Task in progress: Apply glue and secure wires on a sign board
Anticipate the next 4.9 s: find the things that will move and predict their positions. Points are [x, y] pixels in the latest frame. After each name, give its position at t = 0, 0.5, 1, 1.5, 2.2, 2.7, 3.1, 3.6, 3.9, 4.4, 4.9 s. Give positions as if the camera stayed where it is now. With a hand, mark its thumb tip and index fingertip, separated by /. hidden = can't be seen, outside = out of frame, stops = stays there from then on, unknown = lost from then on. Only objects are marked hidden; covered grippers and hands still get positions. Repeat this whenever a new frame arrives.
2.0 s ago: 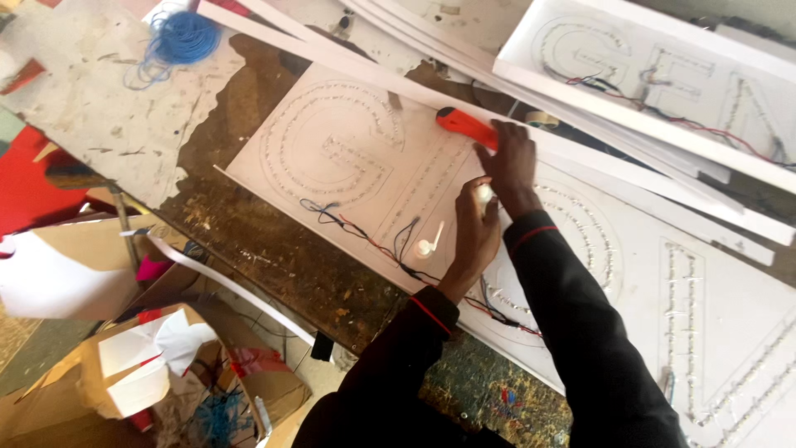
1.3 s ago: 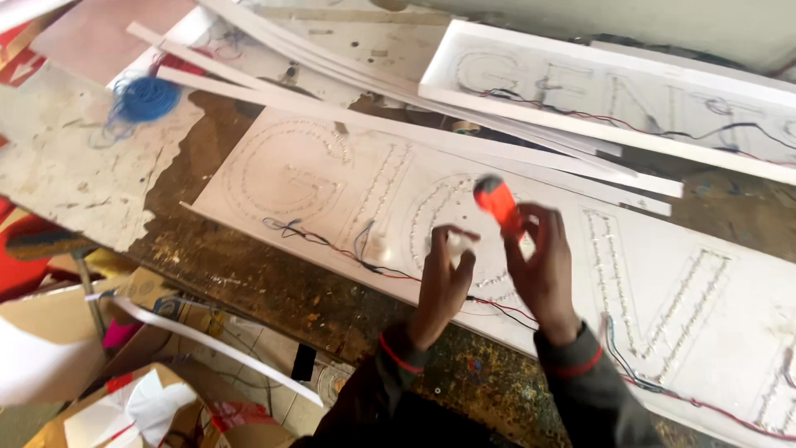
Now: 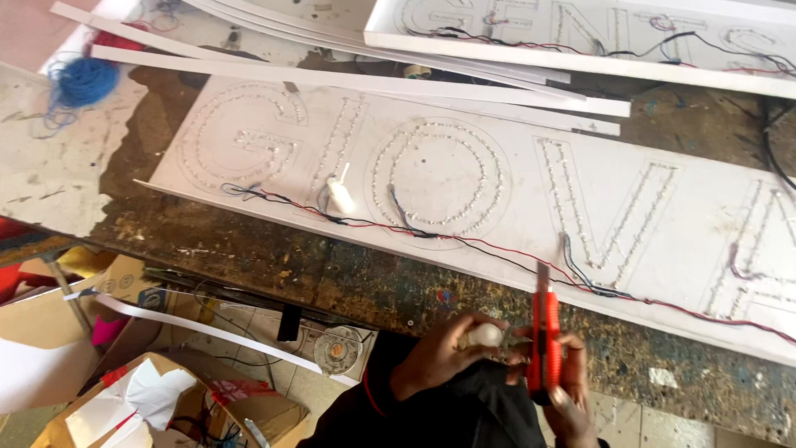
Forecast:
red utility knife: [545, 336] [614, 360] [634, 400] [626, 388] [623, 398] [615, 396] [616, 397] [608, 398] [602, 405] [597, 403] [606, 405]
white glue bottle with short cone tip: [483, 337] [557, 376] [576, 390] [563, 393] [553, 405] [553, 407] [554, 407] [558, 407] stops
left hand: [497, 353]/[500, 329] [570, 397]/[566, 371] [586, 410]/[585, 376] [581, 408]/[575, 403] [565, 390]/[565, 402] [565, 391]/[576, 397] [566, 392]/[576, 402] [570, 392]/[573, 401] [568, 391]/[572, 401] [574, 387]/[566, 401] [575, 391]/[568, 401]
right hand: [552, 387]/[551, 342] [608, 374]/[624, 385] [611, 406]/[623, 396] [604, 398]/[626, 391] [603, 405]/[610, 382] [595, 408]/[603, 382] [596, 408]/[603, 383] [593, 409]/[619, 407] [584, 413]/[616, 422] [576, 407]/[608, 421] [591, 411]/[604, 405]

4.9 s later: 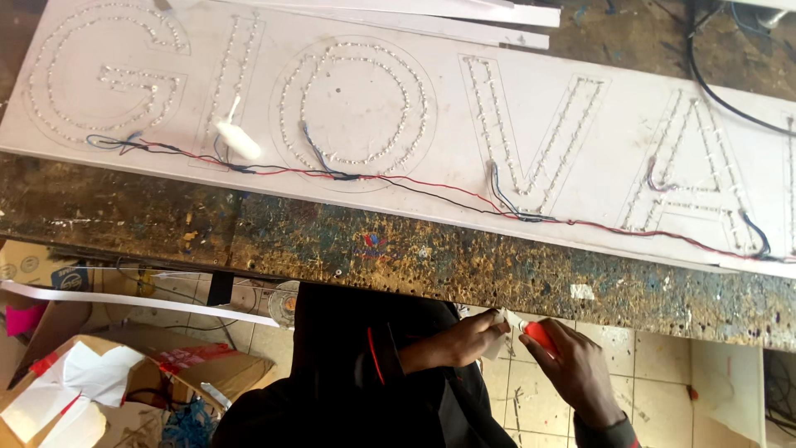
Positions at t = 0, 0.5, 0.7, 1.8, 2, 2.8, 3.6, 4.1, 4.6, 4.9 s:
red utility knife: [537, 333] [527, 332] [527, 331] [527, 335] [528, 335] [528, 339] [526, 338] [524, 343] [519, 347] [518, 347]
white glue bottle with short cone tip: [496, 337] [491, 337] [491, 338] [489, 340] [492, 338] [493, 335] [492, 335] [495, 329] [497, 322] [497, 320]
left hand: [509, 325]/[504, 334] [499, 323]/[505, 331] [498, 322]/[501, 333] [498, 323]/[502, 330] [501, 323]/[492, 339] [499, 327]/[495, 338] [498, 323]/[501, 337] [499, 323]/[495, 340] [500, 324]/[491, 338] [502, 322]/[486, 338]
right hand: [523, 341]/[536, 334] [511, 341]/[533, 338] [510, 341]/[532, 333] [509, 343]/[534, 337] [510, 343]/[535, 340] [510, 347]/[536, 349] [513, 345]/[535, 345] [509, 350]/[533, 353] [503, 350]/[525, 362] [501, 349]/[522, 360]

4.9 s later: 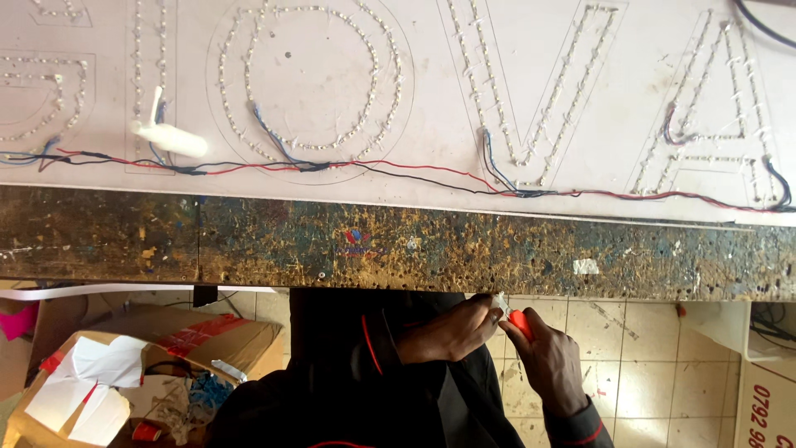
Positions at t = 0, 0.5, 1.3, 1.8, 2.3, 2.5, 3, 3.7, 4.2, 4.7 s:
red utility knife: [520, 324] [537, 311] [556, 344] [533, 347] [557, 355] [530, 350] [486, 304] [403, 126] [360, 55] [380, 34]
white glue bottle with short cone tip: [498, 307] [488, 339] [504, 343] [491, 306] [477, 294] [476, 297] [439, 283] [335, 216] [314, 101] [254, 60]
left hand: [503, 310]/[487, 328] [509, 329]/[489, 337] [519, 362]/[525, 346] [507, 321]/[517, 296] [493, 308]/[502, 280] [497, 317]/[500, 283] [458, 293]/[458, 261] [358, 211]/[349, 193] [334, 99]/[317, 81] [266, 52]/[242, 37]
right hand: [503, 328]/[524, 336] [528, 314]/[534, 321] [555, 330]/[550, 338] [529, 322]/[533, 342] [559, 335]/[558, 346] [529, 325]/[531, 337] [467, 294]/[469, 293] [399, 151]/[412, 122] [375, 75]/[376, 50] [282, 94]/[256, 44]

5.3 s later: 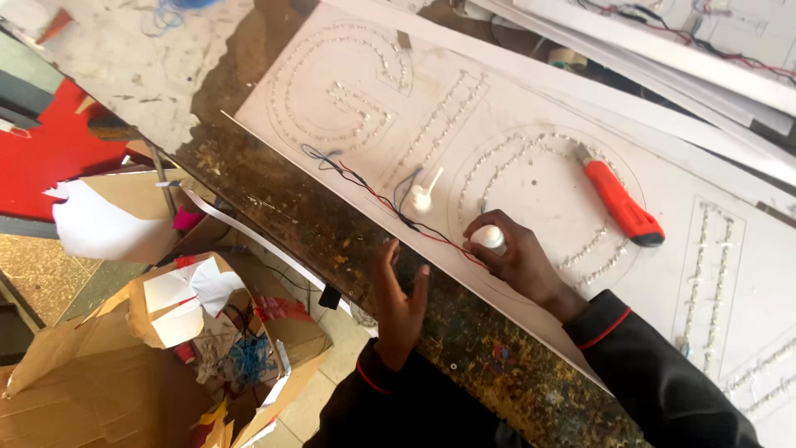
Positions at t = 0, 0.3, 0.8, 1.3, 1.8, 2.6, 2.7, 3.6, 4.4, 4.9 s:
white glue bottle with short cone tip: [489, 239] [478, 262] [493, 280] [497, 279] [486, 274] [458, 225] [458, 222] [441, 231] [442, 231] [451, 233]
left hand: [422, 269]/[396, 239] [456, 280]/[417, 240] [453, 278]/[413, 239] [459, 280]/[409, 241] [463, 282]/[409, 243] [461, 278]/[405, 236] [462, 277]/[405, 236] [455, 279]/[401, 239] stops
right hand: [466, 247]/[468, 231] [450, 268]/[456, 259] [468, 285]/[476, 277] [469, 286]/[480, 278] [466, 278]/[468, 265] [452, 232]/[457, 220] [452, 232]/[452, 221] [429, 243]/[437, 225] [430, 244]/[431, 225] [437, 243]/[443, 233]

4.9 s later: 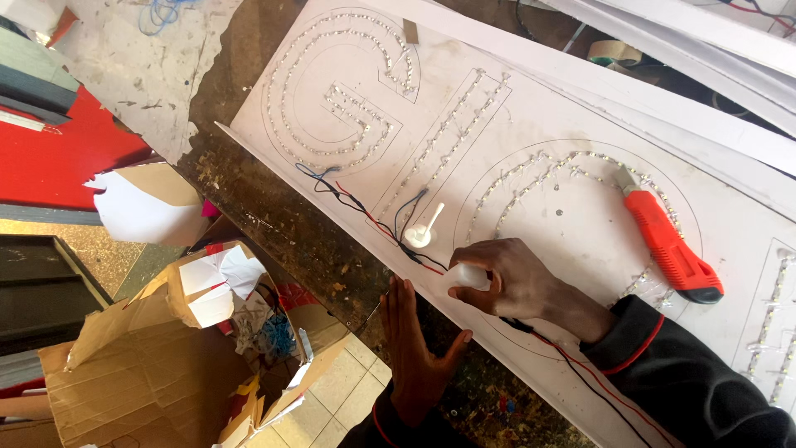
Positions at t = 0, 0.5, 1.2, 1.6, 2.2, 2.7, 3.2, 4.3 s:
white glue bottle with short cone tip: [466, 277] [475, 281] [472, 277] [454, 271] [429, 266] [498, 297] [529, 241] [531, 257]
left hand: [469, 331]/[407, 281] [469, 331]/[407, 281] [471, 330]/[409, 282] [470, 332]/[409, 282] [471, 331]/[410, 283] [471, 334]/[410, 284] [470, 332]/[408, 283] [452, 325]/[415, 286]
right hand: [448, 290]/[457, 276] [453, 297]/[471, 286] [451, 294]/[466, 282] [438, 286]/[445, 265] [418, 278]/[423, 251] [479, 311]/[487, 290] [519, 256]/[540, 231] [504, 351]/[517, 362]

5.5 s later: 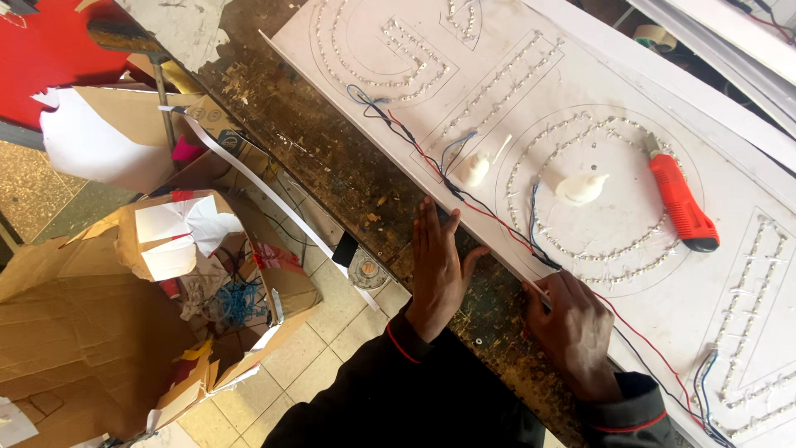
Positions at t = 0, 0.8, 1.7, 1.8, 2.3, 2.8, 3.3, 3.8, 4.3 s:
white glue bottle with long thin nozzle: [473, 169] [473, 169] [473, 169] [473, 169] [535, 191] [539, 231] [549, 206] [518, 184] [507, 190]
left hand: [485, 247]/[458, 211] [497, 262]/[457, 211] [504, 310]/[525, 274] [511, 306]/[526, 284] [505, 301]/[531, 267] [509, 300]/[530, 273] [520, 304]/[530, 273] [524, 306]/[531, 272] [494, 298]/[526, 273]
right hand: [532, 282]/[541, 297] [526, 285]/[540, 299] [525, 268]/[520, 247] [488, 219]/[503, 197] [517, 215]/[515, 222] [537, 212]/[558, 262] [526, 217]/[532, 199] [500, 207]/[521, 179] [544, 316]/[552, 311]

